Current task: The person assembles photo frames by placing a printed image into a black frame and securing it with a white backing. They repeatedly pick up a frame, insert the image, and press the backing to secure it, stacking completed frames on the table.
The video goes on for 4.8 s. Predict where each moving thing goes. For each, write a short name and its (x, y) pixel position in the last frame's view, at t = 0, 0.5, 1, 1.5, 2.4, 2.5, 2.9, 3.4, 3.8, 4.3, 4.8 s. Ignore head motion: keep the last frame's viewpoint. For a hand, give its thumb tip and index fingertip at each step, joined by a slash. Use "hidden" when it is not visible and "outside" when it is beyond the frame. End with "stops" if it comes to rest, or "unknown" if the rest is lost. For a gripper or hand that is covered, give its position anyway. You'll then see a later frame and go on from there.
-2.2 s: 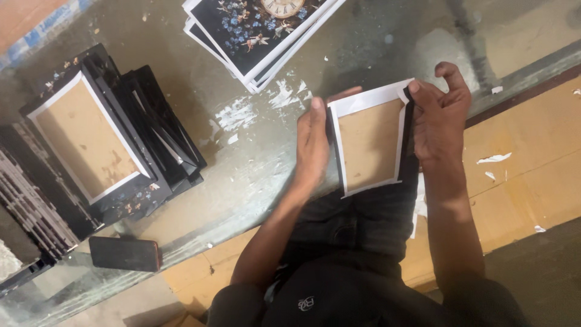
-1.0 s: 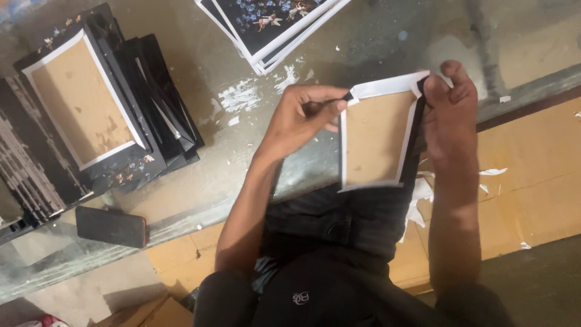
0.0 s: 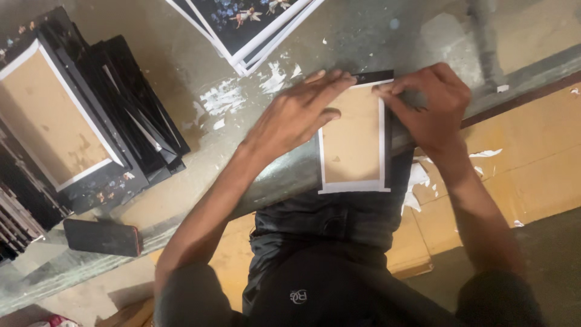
clock-print photo board: (354, 134) (359, 126) (360, 130) (363, 118) (396, 132) (396, 134) (381, 138) (370, 134) (369, 125) (362, 119) (363, 116)
left hand: (337, 113)/(348, 76) (351, 21)/(350, 2) (378, 36)/outside (410, 29)/(402, 8) (360, 89)/(376, 86) (359, 88)/(376, 88) (357, 95)/(361, 86) (341, 121)/(365, 99) (358, 60)/(368, 40) (404, 9)/outside (395, 56)/(371, 38)
right hand: (377, 97)/(394, 82) (366, 114)/(366, 80) (369, 116)/(421, 71) (350, 145)/(428, 64) (471, 89)/(440, 98) (463, 89)/(436, 100) (423, 102)/(420, 91) (386, 108)/(406, 83) (371, 113)/(375, 76) (368, 101)/(462, 43) (355, 121)/(442, 62)

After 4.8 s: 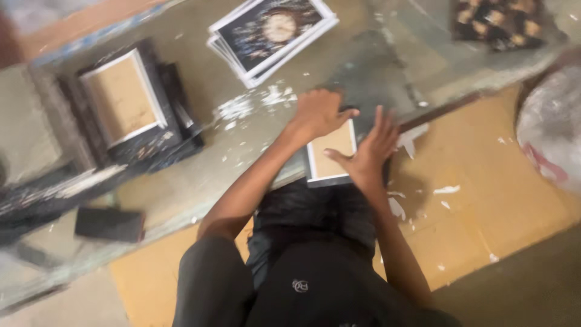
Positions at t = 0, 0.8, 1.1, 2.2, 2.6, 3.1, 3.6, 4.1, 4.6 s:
clock-print photo board: (331, 147) (159, 109) (134, 119) (122, 100) stops
clock-print photo board: (273, 32) (273, 32) (273, 32) (273, 32) (285, 45) (302, 34) (329, 136) (320, 150) (320, 129)
left hand: (353, 106)/(337, 95) (195, 133)/(182, 124) (203, 134)/(151, 102) (190, 159)/(155, 92) (299, 67)/(292, 49) (287, 63)/(283, 55) (256, 91)/(246, 68) (301, 140)/(323, 125) (299, 117)/(314, 99)
right hand: (325, 152)/(383, 109) (368, 144)/(388, 125) (369, 136)/(384, 114) (391, 103)/(456, 67) (360, 134)/(428, 106) (370, 150)/(410, 116) (369, 142)/(366, 130) (350, 133)/(347, 122) (339, 118)/(338, 105)

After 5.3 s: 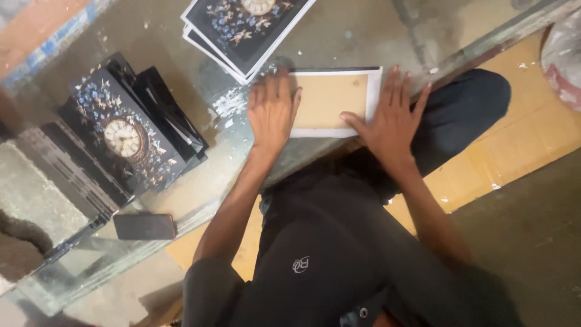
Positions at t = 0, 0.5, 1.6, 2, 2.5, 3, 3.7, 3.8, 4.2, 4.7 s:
clock-print photo board: (325, 103) (351, 107) (343, 110) (342, 108) (351, 106) (348, 116) (350, 122) (351, 122) (352, 122) (356, 120)
left hand: (298, 90)/(286, 67) (323, 110)/(307, 115) (315, 111)/(329, 92) (282, 113)/(289, 93) (298, 122)/(284, 88) (344, 98)/(322, 107) (315, 71)/(332, 79) (316, 73)/(331, 87) (316, 73)/(332, 95) (315, 86)/(327, 102)
right hand: (342, 116)/(394, 71) (358, 125)/(397, 90) (355, 109)/(353, 94) (368, 114)/(398, 74) (379, 112)/(410, 76) (351, 132)/(417, 91) (386, 69)/(374, 75) (385, 72)/(374, 77) (386, 72)/(376, 80) (386, 73)/(380, 76)

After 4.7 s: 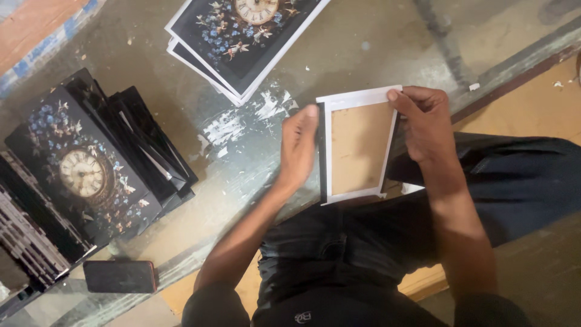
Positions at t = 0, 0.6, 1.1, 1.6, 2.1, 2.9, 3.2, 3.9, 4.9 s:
clock-print photo board: (357, 147) (343, 151) (336, 154) (335, 152) (331, 148) (329, 154) (338, 147) (378, 122) (354, 143)
left hand: (311, 109)/(326, 125) (314, 104)/(317, 116) (318, 117)/(318, 87) (323, 129)/(331, 110) (364, 65)/(387, 29) (354, 102)/(340, 73) (363, 89)/(341, 60) (327, 162)/(346, 128) (316, 96)/(335, 112)
right hand: (391, 94)/(385, 96) (378, 106)/(374, 101) (361, 113)/(362, 96) (343, 147)/(339, 102) (341, 138)/(350, 103) (333, 174)/(379, 93) (344, 161)/(396, 81) (428, 90)/(414, 77) (385, 95)/(376, 94)

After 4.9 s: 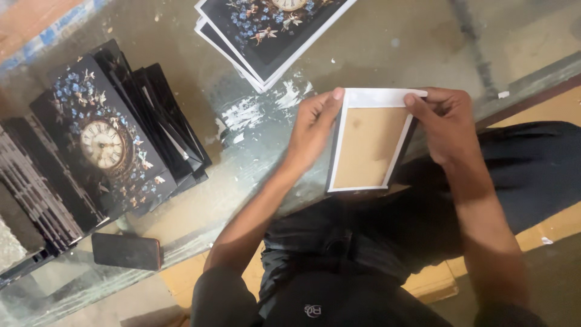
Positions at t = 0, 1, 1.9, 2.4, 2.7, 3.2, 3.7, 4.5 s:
clock-print photo board: (371, 144) (369, 147) (373, 146) (348, 143) (346, 147) (346, 148) (347, 140) (347, 146)
left hand: (340, 92)/(356, 110) (350, 108)/(355, 104) (355, 117)/(360, 112) (318, 96)/(330, 87) (325, 108)/(328, 90) (336, 135)/(345, 113) (376, 66)/(421, 44) (385, 87)/(371, 70)
right hand: (408, 97)/(399, 96) (403, 102)/(396, 99) (407, 98)/(398, 95) (399, 115)/(400, 90) (387, 114)/(387, 107) (358, 153)/(360, 103) (362, 142)/(364, 112) (350, 183)/(395, 109)

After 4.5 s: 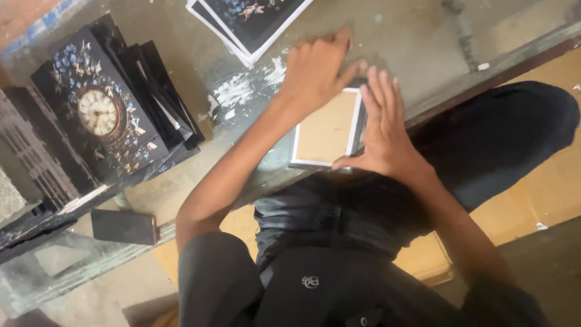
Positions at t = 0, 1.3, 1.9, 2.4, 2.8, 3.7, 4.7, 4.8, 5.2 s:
clock-print photo board: (328, 125) (82, 126) (69, 119) stops
clock-print photo board: (254, 5) (254, 5) (254, 5) outside outside (292, 92) (312, 90) stops
left hand: (361, 65)/(347, 50) (152, 155)/(65, 134) (274, 29)/(273, 23) outside outside (168, 17)/(185, 7) (282, 92)/(291, 56) (281, 94)/(292, 58) (269, 102)/(271, 75)
right hand: (334, 164)/(370, 85) (277, 85)/(261, 49) (312, 30)/(312, 18) outside outside (338, 105)/(330, 90) (324, 72)/(325, 53) (324, 75)/(322, 62) (316, 102)/(345, 33)

